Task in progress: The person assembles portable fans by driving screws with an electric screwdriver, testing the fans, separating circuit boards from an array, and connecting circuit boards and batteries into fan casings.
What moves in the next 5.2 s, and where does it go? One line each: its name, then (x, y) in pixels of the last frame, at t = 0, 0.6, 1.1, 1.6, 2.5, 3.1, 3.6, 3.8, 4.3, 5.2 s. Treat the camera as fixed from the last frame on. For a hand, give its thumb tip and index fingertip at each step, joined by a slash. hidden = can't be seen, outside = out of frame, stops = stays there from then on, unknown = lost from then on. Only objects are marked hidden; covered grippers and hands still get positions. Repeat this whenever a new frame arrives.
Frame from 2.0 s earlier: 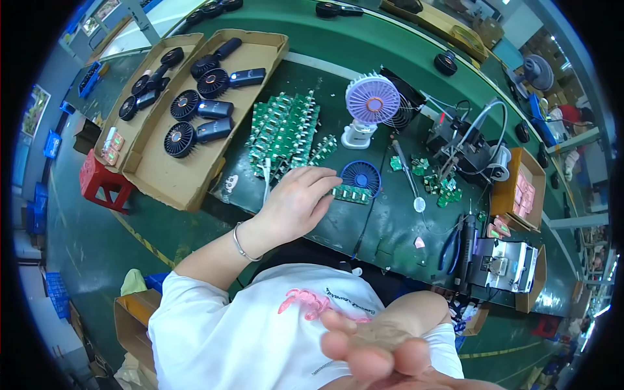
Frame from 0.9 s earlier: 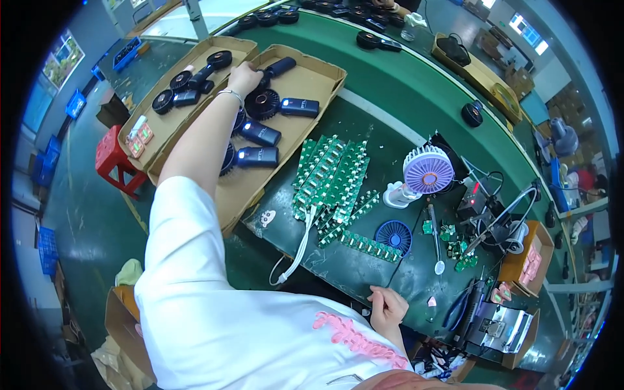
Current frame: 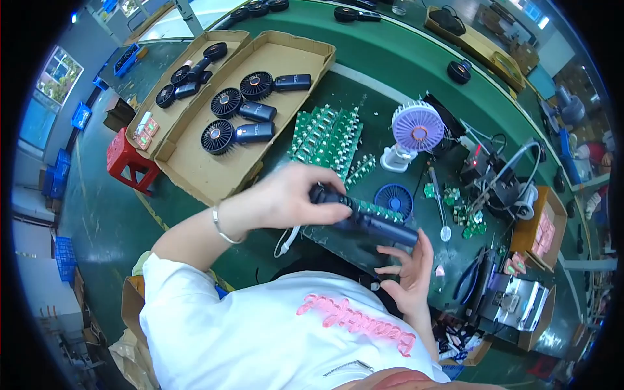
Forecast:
dark navy handheld fan: (356, 214) (529, 325) (560, 320) (509, 257) (447, 246) (442, 251) (451, 258) (469, 255) (504, 319) (483, 305)
black electric screwdriver: (482, 283) (482, 283) (482, 283) (489, 318) (477, 301) (465, 318) (463, 328) (492, 324) (480, 284) (480, 284)
left hand: (343, 215)/(337, 197) (432, 279)/(439, 257) (423, 266)/(438, 260) (400, 268)/(422, 250) (410, 281)/(415, 273) (409, 287)/(414, 278) (408, 285)/(411, 281) (410, 276)/(414, 274) (409, 278)/(413, 270) (369, 305)/(374, 298)
right hand: (381, 277)/(421, 228) (444, 305)/(432, 295) (476, 319)/(472, 302) (522, 366)/(524, 334) (481, 333)/(490, 317) (471, 353)/(474, 323) (471, 343)/(475, 326) (504, 360)/(512, 314) (480, 281)/(477, 275) (403, 283)/(430, 260)

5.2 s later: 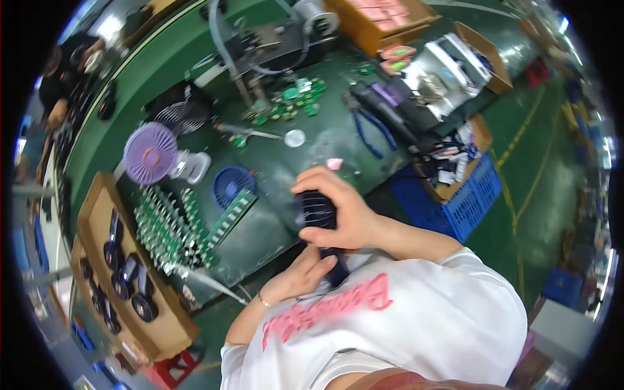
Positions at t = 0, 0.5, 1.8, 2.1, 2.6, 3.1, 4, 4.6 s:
dark navy handheld fan: (322, 229) (318, 234) (249, 220) (247, 224) (274, 208) (279, 208) stops
clear-handled manual screwdriver: (246, 132) (246, 132) (255, 153) (283, 160) (354, 183) (327, 203) (330, 205) (325, 218)
left hand: (331, 261)/(332, 245) (330, 268)/(334, 250) (274, 237)/(260, 208) (272, 239)/(257, 212) (305, 235)/(282, 207) (309, 238)/(282, 213) stops
right hand: (306, 235)/(296, 192) (301, 240)/(289, 200) (274, 165)/(277, 159) (307, 183)/(308, 177) (328, 199)/(327, 185) (307, 224)/(304, 211) (306, 226)/(304, 216) (302, 232)/(298, 223)

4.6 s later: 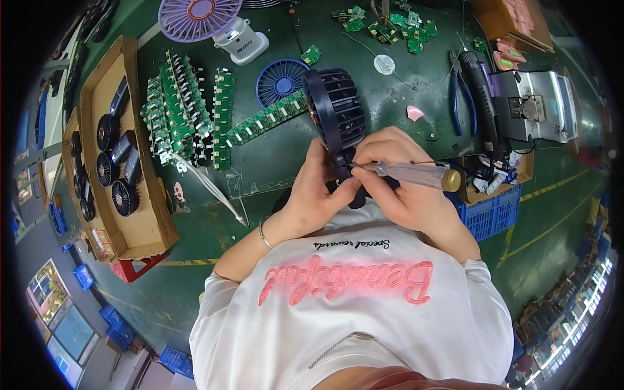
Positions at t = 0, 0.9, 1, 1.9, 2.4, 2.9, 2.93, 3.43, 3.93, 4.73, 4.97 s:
dark navy handheld fan: (339, 135) (334, 136) (336, 137) (326, 143) (324, 141) (330, 142) (329, 142) (343, 140) (348, 144) (358, 149) (337, 134)
black electric screwdriver: (481, 99) (481, 99) (481, 99) (481, 99) (518, 122) (502, 209) (493, 204) (453, 276) (424, 267) (427, 280) (488, 242)
clear-handled manual screwdriver: (409, 173) (467, 161) (444, 119) (359, 82) stops
left hand: (358, 183)/(340, 140) (355, 188)/(348, 134) (344, 190)/(348, 135) (334, 192)/(354, 152) (340, 172)/(353, 151) (342, 178)/(355, 160) (342, 178)/(355, 160) (354, 179)/(364, 161) (354, 181)/(364, 161) (364, 185)/(372, 168) (359, 176)/(356, 136)
right hand: (363, 171)/(366, 160) (424, 157)/(428, 142) (410, 129)/(409, 116) (511, 140)/(481, 114) (561, 176)/(543, 140) (542, 241)/(471, 188) (527, 223)/(444, 184) (483, 284)/(483, 244) (448, 270)/(435, 242) (444, 282)/(440, 266) (541, 299)/(534, 216)

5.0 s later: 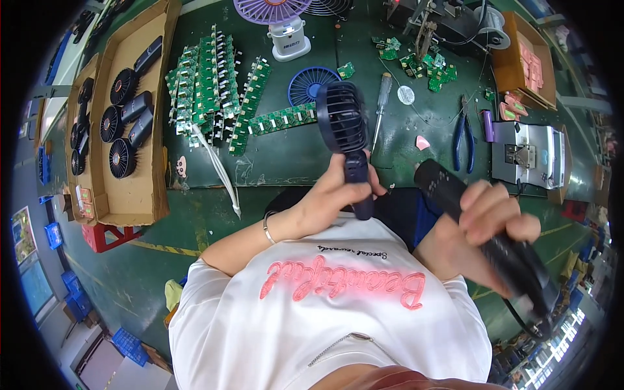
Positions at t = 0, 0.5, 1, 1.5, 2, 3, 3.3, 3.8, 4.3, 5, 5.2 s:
dark navy handheld fan: (350, 146) (352, 131) (328, 119) (92, 268) (124, 43) outside stops
black electric screwdriver: (486, 237) (475, 184) (455, 197) (427, 213) (452, 204) (456, 200) (469, 185) (468, 182) (472, 180) (476, 175) (477, 176)
dark navy handheld fan: (79, 135) (79, 135) (79, 135) (79, 135) (79, 135) (79, 135) (79, 135) (74, 141) (78, 139) (82, 131) (76, 114)
left hand: (367, 186)/(368, 152) (362, 175)/(348, 144) (334, 155)/(326, 133) (171, 256)/(113, 207) (122, 57)/(139, 42) (93, 117)/(90, 115) (95, 138)/(100, 140) (86, 120)/(76, 127) (99, 102)/(82, 117) (95, 118)/(93, 133) (95, 108)/(92, 121)
right hand: (523, 301)/(518, 229) (501, 239)/(456, 150) (453, 207)/(425, 156) (390, 187)/(396, 164) (411, 176)/(411, 157) (495, 217)/(448, 157) (510, 200)/(458, 142) (518, 200)/(476, 145) (513, 216)/(477, 160) (512, 208)/(476, 156) (515, 205)/(478, 151)

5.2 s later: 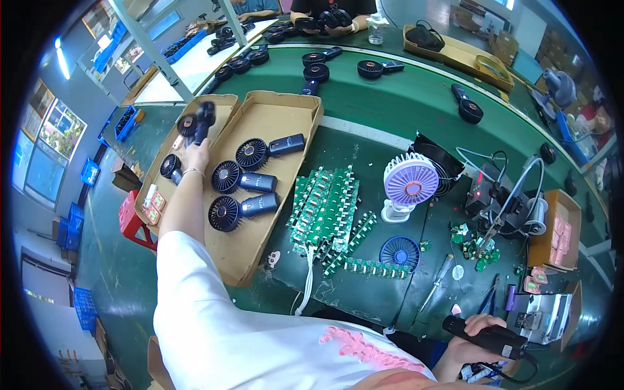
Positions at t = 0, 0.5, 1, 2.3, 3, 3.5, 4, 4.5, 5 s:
dark navy handheld fan: (204, 120) (281, 122) (288, 126) stops
dark navy handheld fan: (189, 129) (254, 113) (248, 132) stops
dark navy handheld fan: (174, 170) (174, 170) (174, 170) (231, 186) (401, 266) (402, 270) (413, 280) (412, 283) (410, 272)
left hand: (207, 139)/(197, 146) (270, 146)/(254, 135) (193, 146)/(181, 144) (253, 235)/(256, 195) (401, 291)/(406, 270) (400, 295)/(406, 273) (411, 305)/(418, 286) (409, 310)/(415, 288) (403, 300)/(400, 274)
right hand: (508, 356)/(494, 319) (506, 358)/(491, 320) (504, 360)/(492, 321) (493, 362)/(469, 321) (490, 365)/(471, 327) (493, 356)/(458, 310) (480, 341)/(468, 318) (470, 340)/(465, 321) (479, 342)/(464, 319)

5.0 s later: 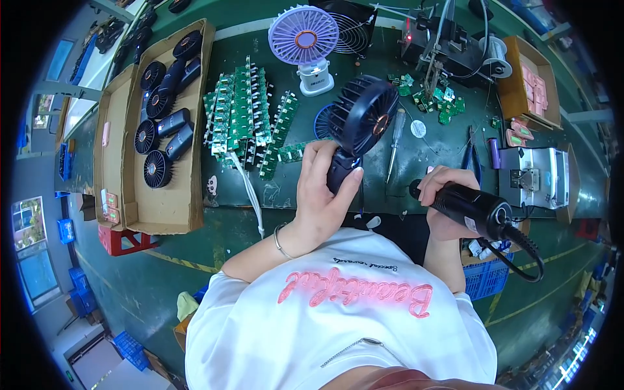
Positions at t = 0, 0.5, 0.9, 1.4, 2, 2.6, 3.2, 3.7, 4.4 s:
dark navy handheld fan: (353, 139) (366, 163) (363, 159) (368, 157) (341, 162) (319, 168) (322, 171) (353, 162) (374, 153)
left hand: (357, 175)/(342, 145) (353, 191)/(384, 161) (369, 190)/(372, 162) (377, 199)/(367, 154) (332, 188)/(373, 167) (288, 181)/(353, 150) (290, 181)/(360, 174) (364, 230)/(377, 156) (373, 213)/(365, 159)
right hand: (471, 209)/(441, 181) (495, 231)/(446, 181) (487, 230)/(448, 184) (499, 245)/(452, 184) (495, 242)/(449, 183) (499, 252)/(454, 182) (496, 255)/(453, 185) (495, 250)/(450, 185) (494, 248)/(451, 186)

